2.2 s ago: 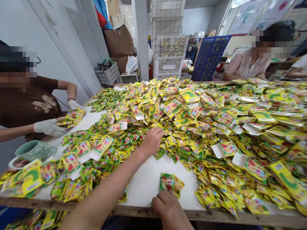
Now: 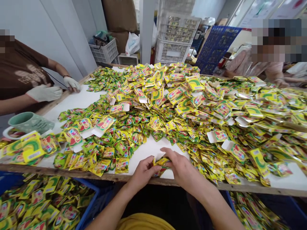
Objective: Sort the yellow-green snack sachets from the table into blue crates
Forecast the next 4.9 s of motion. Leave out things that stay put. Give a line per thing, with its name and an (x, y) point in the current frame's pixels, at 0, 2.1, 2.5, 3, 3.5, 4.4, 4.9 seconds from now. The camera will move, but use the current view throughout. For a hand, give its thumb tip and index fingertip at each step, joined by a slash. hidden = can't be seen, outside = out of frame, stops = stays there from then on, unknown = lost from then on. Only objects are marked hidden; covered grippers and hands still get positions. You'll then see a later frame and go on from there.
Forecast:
small stack of yellow-green sachets: hidden (180, 159) (174, 158) (181, 153) (164, 158) hidden hidden
small yellow watermelon-print carton: hidden hidden (155, 111) (166, 114) (158, 165) (150, 163) (152, 166)
left hand: (162, 166)/(156, 169) (92, 188)/(99, 180) (158, 111)/(160, 111) (166, 115)/(168, 109) (159, 161)/(160, 154) (154, 166)/(154, 163) (151, 159)/(152, 154)
right hand: (168, 162)/(159, 157) (181, 155)/(188, 157) (175, 157)/(178, 157) (181, 152)/(181, 150) (164, 158)/(160, 156) (153, 165)/(152, 166) (156, 158)/(153, 156)

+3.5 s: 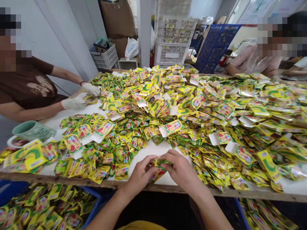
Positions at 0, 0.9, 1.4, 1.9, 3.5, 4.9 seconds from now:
small yellow watermelon-print carton: (157, 171) (149, 170) (151, 173) (150, 172) hidden hidden
small yellow watermelon-print carton: hidden hidden hidden hidden (161, 122) (172, 120)
small yellow watermelon-print carton: (171, 128) (171, 128) (171, 128) (171, 128) (171, 128) (178, 155)
left hand: (158, 168)/(159, 160) (152, 173)/(153, 169) (149, 165)/(151, 160) (152, 168)/(154, 165) unknown
right hand: (164, 164)/(159, 162) (151, 172)/(151, 173) (155, 164)/(152, 162) (154, 167)/(153, 165) (169, 171)/(165, 163) (173, 178)/(170, 177)

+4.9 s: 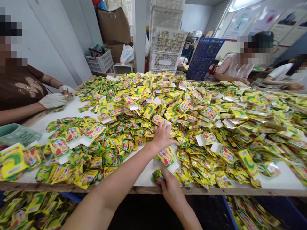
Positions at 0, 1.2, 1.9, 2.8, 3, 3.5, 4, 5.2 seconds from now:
small stack of yellow-green sachets: (158, 177) (146, 166) hidden hidden hidden hidden hidden hidden
small yellow watermelon-print carton: (160, 121) (142, 175) (136, 176) (139, 175) (139, 174) (137, 176) outside hidden
small yellow watermelon-print carton: (166, 156) (162, 153) (162, 153) (162, 153) (162, 153) (155, 157) (131, 168) (142, 168)
small stack of yellow-green sachets: hidden hidden hidden hidden hidden hidden (147, 139) (148, 160)
left hand: (178, 144)/(171, 132) (144, 172)/(145, 170) (146, 176)/(146, 170) (141, 167)/(142, 166) (142, 172)/(142, 169) (139, 175)/(145, 168) (34, 229)/(36, 229) (146, 169)/(142, 156)
right hand: (162, 179)/(158, 177) (151, 168)/(144, 165) (137, 182)/(139, 176) (143, 169)/(142, 165) (144, 170)/(141, 167) (156, 163)/(157, 150) (146, 141)/(149, 140) (148, 162)/(143, 160)

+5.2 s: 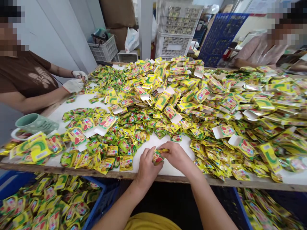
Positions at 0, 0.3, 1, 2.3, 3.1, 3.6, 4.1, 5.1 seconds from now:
small yellow watermelon-print carton: (157, 158) (154, 161) (152, 164) (158, 162) (159, 164) (87, 207) hidden hidden
left hand: (161, 160)/(157, 147) (159, 158)/(156, 155) (156, 161)/(152, 159) (157, 151)/(158, 150) (159, 162)/(164, 156) (91, 196)/(95, 189) (81, 166)/(80, 159) (170, 124)/(169, 112)
right hand: (163, 153)/(158, 151) (163, 150)/(158, 147) (151, 162)/(150, 160) (159, 151)/(159, 150) (176, 150)/(172, 148) (172, 161)/(170, 150) (195, 151)/(194, 150) (177, 155)/(179, 157)

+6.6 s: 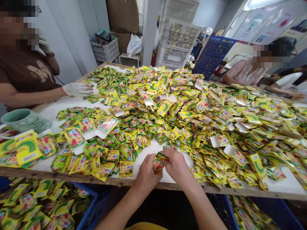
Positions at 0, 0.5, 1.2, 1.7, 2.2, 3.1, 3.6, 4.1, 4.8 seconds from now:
small yellow watermelon-print carton: (157, 164) (159, 171) (161, 170) (164, 174) (162, 172) (162, 174) hidden hidden hidden
small stack of yellow-green sachets: hidden hidden hidden hidden (189, 154) (171, 171) (170, 174) (178, 174) (173, 163)
small yellow watermelon-print carton: hidden hidden hidden hidden hidden hidden hidden (171, 101) (168, 170)
left hand: (157, 168)/(157, 155) (165, 171)/(162, 167) (159, 161)/(159, 155) (161, 174)/(166, 169) (159, 173)/(163, 160) (159, 171)/(164, 164) unknown
right hand: (164, 159)/(159, 160) (162, 166)/(160, 171) (164, 162)/(162, 160) (174, 167)/(168, 165) (187, 154)/(183, 154) (172, 173)/(171, 166) (175, 177)/(171, 176) (180, 174)/(179, 175) (174, 164)/(175, 167)

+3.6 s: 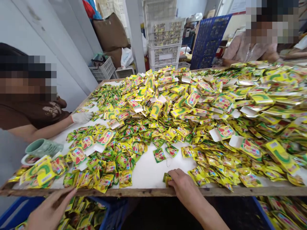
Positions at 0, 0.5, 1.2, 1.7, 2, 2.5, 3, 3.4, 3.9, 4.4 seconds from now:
small stack of yellow-green sachets: (168, 179) (176, 177) (165, 167) hidden hidden hidden hidden hidden hidden hidden
small yellow watermelon-print carton: hidden (158, 103) (161, 175) (154, 179) (154, 180) (154, 175) (154, 180) (147, 177) hidden hidden
small stack of yellow-green sachets: hidden hidden hidden hidden hidden hidden hidden (187, 154) (159, 153) (168, 179)
right hand: (174, 181)/(169, 181) (178, 178)/(177, 179) (166, 168)/(167, 171) (160, 172)/(157, 175) (156, 175)/(155, 173) (155, 166)/(155, 163) (163, 170)/(160, 169) (186, 152)/(187, 151) (159, 153)/(163, 149) (174, 182)/(162, 174)

